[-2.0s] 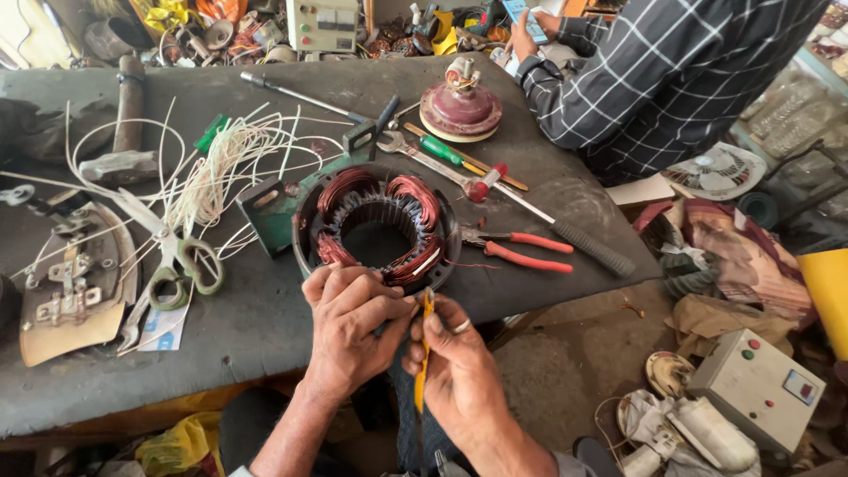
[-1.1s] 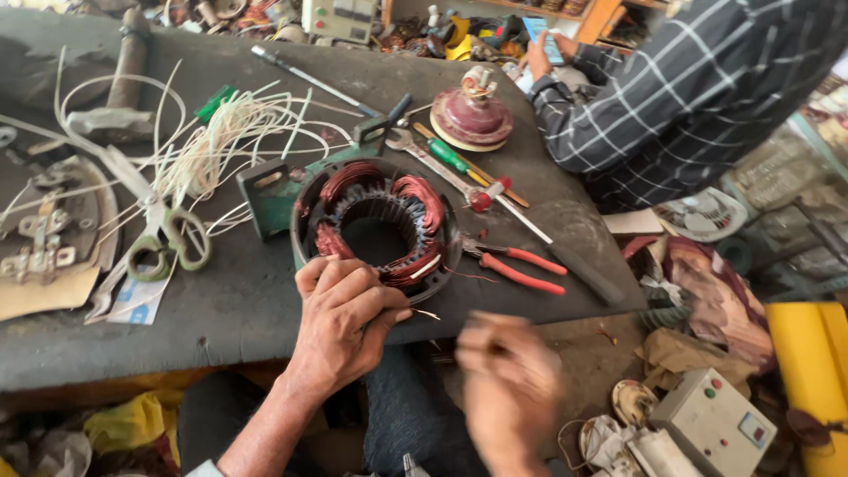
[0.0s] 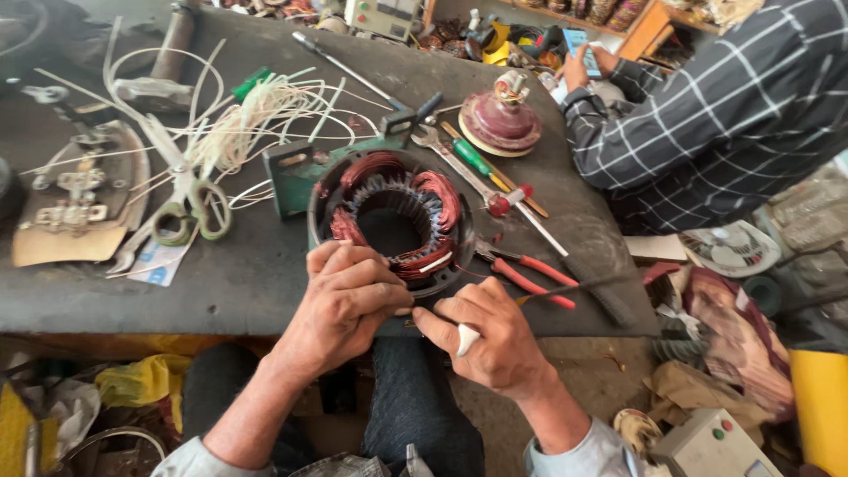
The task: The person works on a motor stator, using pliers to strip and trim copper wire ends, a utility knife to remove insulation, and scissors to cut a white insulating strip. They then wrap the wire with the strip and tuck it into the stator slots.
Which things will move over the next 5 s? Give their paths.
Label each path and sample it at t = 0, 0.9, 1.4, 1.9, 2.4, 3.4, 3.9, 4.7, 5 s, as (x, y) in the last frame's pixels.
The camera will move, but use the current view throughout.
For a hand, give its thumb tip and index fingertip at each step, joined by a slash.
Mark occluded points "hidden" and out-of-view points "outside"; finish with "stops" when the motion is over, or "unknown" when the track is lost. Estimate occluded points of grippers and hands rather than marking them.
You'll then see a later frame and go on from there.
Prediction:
yellow-handled hacksaw blade knife: (543, 293) (477, 353) (433, 336) (510, 370) (507, 370) (551, 249) (555, 222) (530, 213) (516, 311)
left hand: (402, 308)/(408, 299) (391, 303)/(399, 294) (385, 306)/(391, 295) (409, 280)/(383, 220) (421, 293)/(417, 283) (403, 288)/(386, 223) (406, 286)/(376, 218) (400, 285)/(385, 222) (409, 289)/(412, 273)
right hand: (439, 326)/(417, 316) (460, 334)/(486, 315) (410, 325)/(426, 310) (492, 366)/(498, 339) (463, 338)/(469, 309) (452, 319)/(432, 283) (464, 308)/(432, 265) (440, 325)/(422, 296) (511, 312)/(514, 270)

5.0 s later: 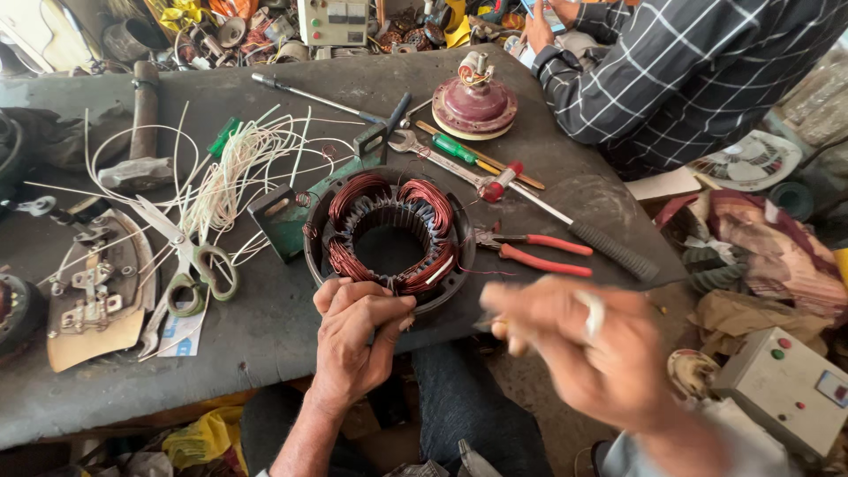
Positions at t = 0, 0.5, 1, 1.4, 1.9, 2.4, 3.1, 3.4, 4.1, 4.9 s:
yellow-handled hacksaw blade knife: (510, 326) (447, 347) (466, 346) (470, 360) (456, 356) (424, 350) (541, 366) (557, 318) (592, 351) hidden
left hand: (412, 314)/(409, 301) (407, 318)/(408, 312) (420, 320)/(411, 322) (418, 321)/(410, 323) (409, 321)/(401, 322) (399, 332)/(394, 329) (402, 323)/(398, 312) (401, 297)/(379, 259) (416, 290)/(363, 248) (372, 324)/(311, 273)
right hand: (506, 327)/(498, 285) (415, 334)/(434, 309) (446, 338)/(460, 311) (446, 346)/(462, 323) (431, 343)/(448, 322) (407, 345)/(413, 329) (514, 359)/(534, 333) (536, 306)/(550, 290) (525, 392)/(506, 354) (402, 292)/(398, 273)

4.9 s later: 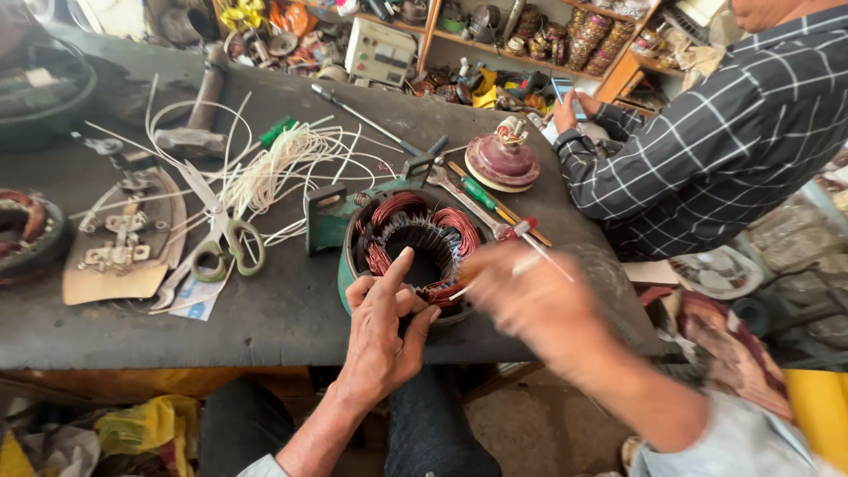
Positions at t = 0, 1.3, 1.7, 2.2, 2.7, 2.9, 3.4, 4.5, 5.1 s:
yellow-handled hacksaw blade knife: hidden (511, 400) (474, 345) (516, 353) (522, 373) (498, 339) (558, 364) hidden hidden
left hand: (429, 311)/(402, 251) (431, 313)/(413, 253) (430, 332)/(443, 322) (437, 324)/(451, 320) (436, 327)/(453, 321) (440, 325)/(457, 319) (472, 302)/(494, 283) (497, 296)/(509, 300) (494, 286)/(497, 284)
right hand: (476, 283)/(468, 270) (519, 319)/(507, 292) (458, 342)/(476, 323) (503, 347)/(520, 328) (483, 351)/(503, 334) (466, 334)/(488, 320) (533, 353)/(552, 338) (526, 311)/(547, 294) (510, 306)/(526, 287)

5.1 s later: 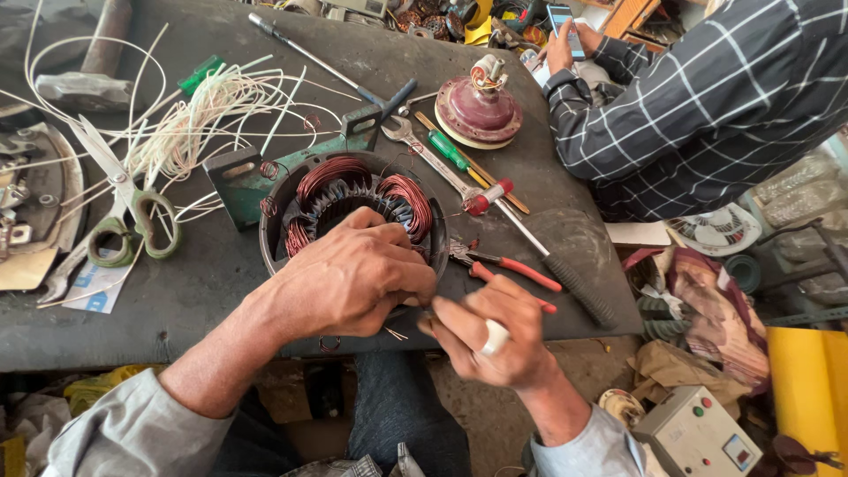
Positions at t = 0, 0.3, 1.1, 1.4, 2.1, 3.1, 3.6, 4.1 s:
yellow-handled hacksaw blade knife: hidden (475, 311) (463, 371) (459, 387) (462, 382) (526, 360) (543, 417) (460, 358)
left hand: (407, 301)/(410, 299) (397, 305)/(404, 300) (439, 310)/(427, 296) (460, 312)/(454, 298) (467, 307)/(454, 295) (455, 301)/(451, 293) (454, 307)/(450, 298) (440, 309)/(439, 299)
right hand: (428, 326)/(441, 310) (437, 315)/(442, 308) (462, 376)/(462, 340) (488, 324)/(468, 295) (483, 318)/(469, 295) (515, 366)/(524, 329) (514, 422)/(558, 400) (455, 364)/(467, 331)

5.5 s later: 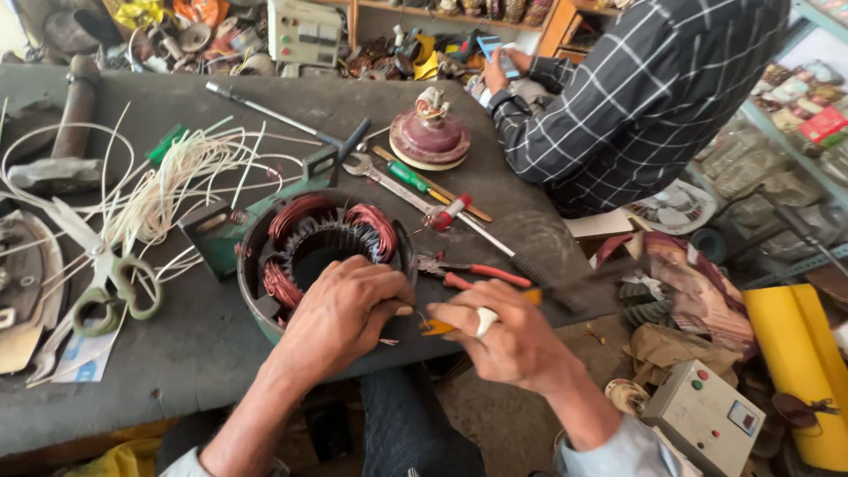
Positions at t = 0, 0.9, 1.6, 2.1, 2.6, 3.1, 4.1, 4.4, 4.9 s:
yellow-handled hacksaw blade knife: (537, 295) (440, 314) (458, 346) (486, 285) (490, 257) (493, 312) (443, 390) (429, 393) (437, 401)
left hand: (396, 309)/(403, 302) (410, 298)/(415, 286) (392, 296)/(398, 291) (377, 305)/(387, 299) (378, 306)/(387, 297) (390, 301)/(387, 293) (417, 313)/(413, 303) (422, 324)/(420, 312) (422, 319)/(419, 312)
right hand: (454, 333)/(441, 315) (419, 308)/(432, 290) (437, 336)/(451, 314) (401, 314)/(404, 299) (415, 302)/(405, 306) (485, 325)/(477, 295) (462, 330)/(446, 303) (451, 320)/(445, 319) (454, 324)/(446, 319)

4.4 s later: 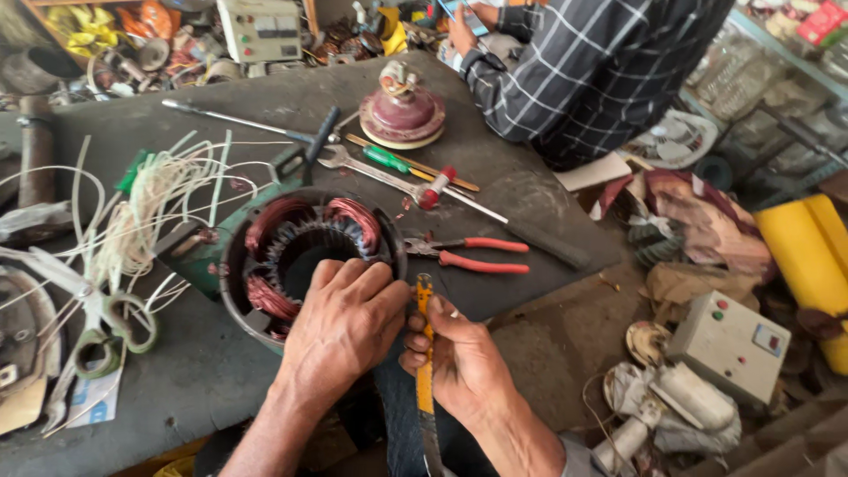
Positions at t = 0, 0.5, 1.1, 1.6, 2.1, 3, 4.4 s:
yellow-handled hacksaw blade knife: (425, 384) (433, 392) (474, 388) (479, 341) (430, 335) (512, 281) (519, 371)
left hand: (401, 318)/(397, 306) (401, 313)/(395, 307) (400, 301)/(397, 292) (372, 310)/(369, 303) (361, 323)/(365, 316) (354, 316)/(360, 308) (391, 274)/(392, 267)
right hand: (437, 306)/(432, 306) (440, 311)/(431, 306) (474, 340)/(465, 288) (460, 348)/(477, 311) (401, 342)/(394, 314) (437, 322)/(411, 312) (510, 340)/(497, 321)

